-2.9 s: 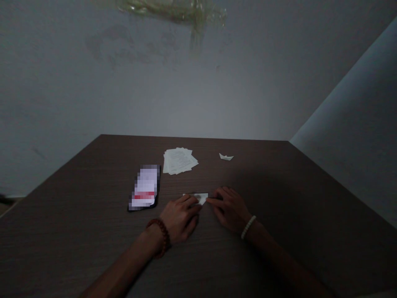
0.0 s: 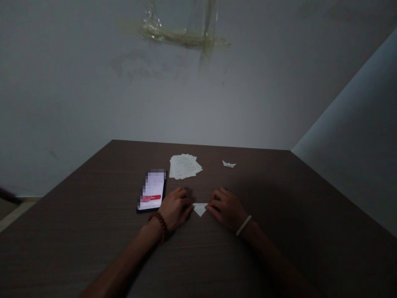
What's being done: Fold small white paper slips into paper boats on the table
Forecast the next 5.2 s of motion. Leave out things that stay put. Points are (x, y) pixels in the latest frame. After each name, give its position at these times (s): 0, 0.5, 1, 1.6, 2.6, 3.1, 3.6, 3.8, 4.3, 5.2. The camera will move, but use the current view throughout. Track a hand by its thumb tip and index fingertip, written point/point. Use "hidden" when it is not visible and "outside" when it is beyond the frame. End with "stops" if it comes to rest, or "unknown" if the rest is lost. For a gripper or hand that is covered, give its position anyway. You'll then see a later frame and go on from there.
folded white paper slip: (200, 208) (199, 209) (200, 205) (202, 201) (199, 198) (200, 206) stops
left hand: (192, 206)/(192, 208) (191, 206)/(192, 205) (196, 203)/(197, 208) (195, 202)/(192, 206) (193, 203)/(194, 201) (193, 205)/(196, 207) (191, 205)/(196, 204) (191, 204)/(196, 201) (192, 205)/(195, 208) (191, 209)/(193, 211)
right hand: (208, 207)/(210, 208) (201, 207)/(201, 205) (202, 205)/(203, 206) (211, 200)/(214, 203) (207, 210)/(201, 206) (205, 205)/(201, 200) (207, 209)/(198, 207) (207, 209)/(199, 207) (206, 210)/(199, 207) (206, 210)/(194, 206)

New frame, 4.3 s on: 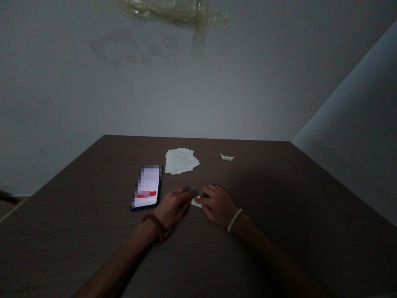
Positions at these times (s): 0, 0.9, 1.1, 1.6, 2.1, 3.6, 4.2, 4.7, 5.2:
left hand: (188, 201)/(192, 203) (187, 205)/(189, 206) (186, 205)/(190, 205) (186, 204)/(189, 202) (192, 209)/(195, 196) (192, 207)/(195, 205) (190, 204)/(192, 208) stops

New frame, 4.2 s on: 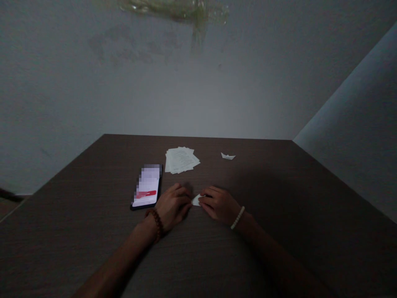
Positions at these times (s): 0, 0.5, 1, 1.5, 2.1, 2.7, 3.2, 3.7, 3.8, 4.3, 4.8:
left hand: (190, 204)/(192, 208) (191, 202)/(190, 205) (190, 201)/(187, 202) (183, 197)/(187, 198) (185, 209)/(197, 208) (186, 212)/(195, 209) (186, 206)/(193, 205) (186, 207)/(192, 203) (187, 207)/(192, 204) (188, 205)/(192, 202) (191, 197)/(193, 196)
right hand: (202, 204)/(200, 205) (204, 208)/(194, 205) (204, 210)/(194, 210) (204, 209)/(194, 204) (204, 207)/(197, 203) (204, 207)/(198, 204) (204, 207)/(197, 204) (204, 207)/(197, 204) (204, 207)/(197, 204) (211, 192)/(204, 186) (210, 196)/(209, 195)

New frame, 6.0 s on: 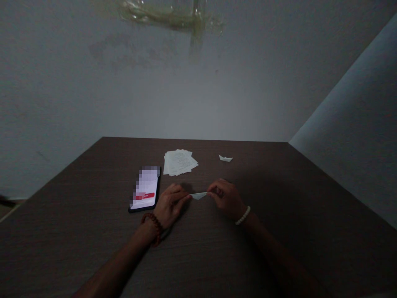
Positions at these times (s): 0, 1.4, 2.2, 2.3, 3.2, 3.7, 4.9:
folded white paper slip: (198, 195) (195, 195) (194, 197) (195, 197) (195, 199) (196, 201) (197, 203)
left hand: (189, 196)/(189, 202) (190, 195)/(191, 194) (188, 197)/(192, 191) (190, 198)/(193, 191) (189, 199)/(193, 189) (190, 199)/(196, 192) (190, 206)/(199, 202)
right hand: (209, 192)/(209, 194) (201, 199)/(202, 199) (202, 201)/(196, 193) (202, 201)/(196, 193) (200, 200)/(196, 195) (200, 199)/(197, 197) (204, 201)/(199, 199)

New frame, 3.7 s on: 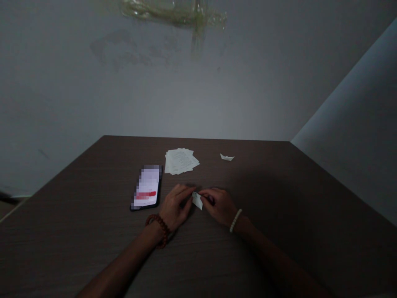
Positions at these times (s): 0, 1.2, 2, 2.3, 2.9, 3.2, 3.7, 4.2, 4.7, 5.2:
folded white paper slip: (197, 200) (199, 202) (197, 202) (196, 201) (198, 204) (198, 200) (198, 195) (198, 191) (198, 194) (198, 196)
left hand: (192, 198)/(198, 190) (191, 204)/(200, 201) (192, 207)/(198, 202) (196, 205)/(195, 197) (195, 208)/(196, 200) (197, 202)/(197, 197) (195, 198)/(194, 192) (195, 196)/(195, 194) (195, 197)/(194, 198) (196, 198)/(197, 200)

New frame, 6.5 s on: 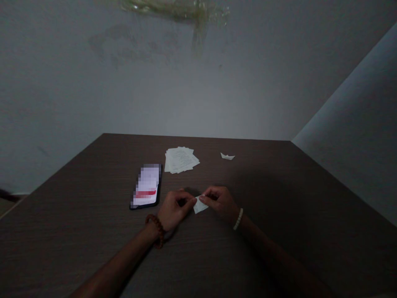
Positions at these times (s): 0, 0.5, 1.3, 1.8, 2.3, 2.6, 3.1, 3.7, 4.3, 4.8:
left hand: (197, 199)/(196, 209) (196, 198)/(195, 210) (193, 199)/(192, 201) (194, 203)/(192, 203) (196, 207)/(194, 200) (195, 207)/(193, 199) (195, 207)/(193, 199) (194, 209)/(193, 198) (189, 202)/(191, 202) (193, 203)/(193, 199)
right hand: (199, 198)/(203, 202) (202, 197)/(204, 202) (201, 201)/(201, 197) (201, 200)/(200, 199) (201, 201)/(201, 200) (201, 203)/(201, 200) (199, 207)/(202, 200) (200, 208)/(202, 201) (203, 210)/(192, 211) (205, 213)/(194, 212)

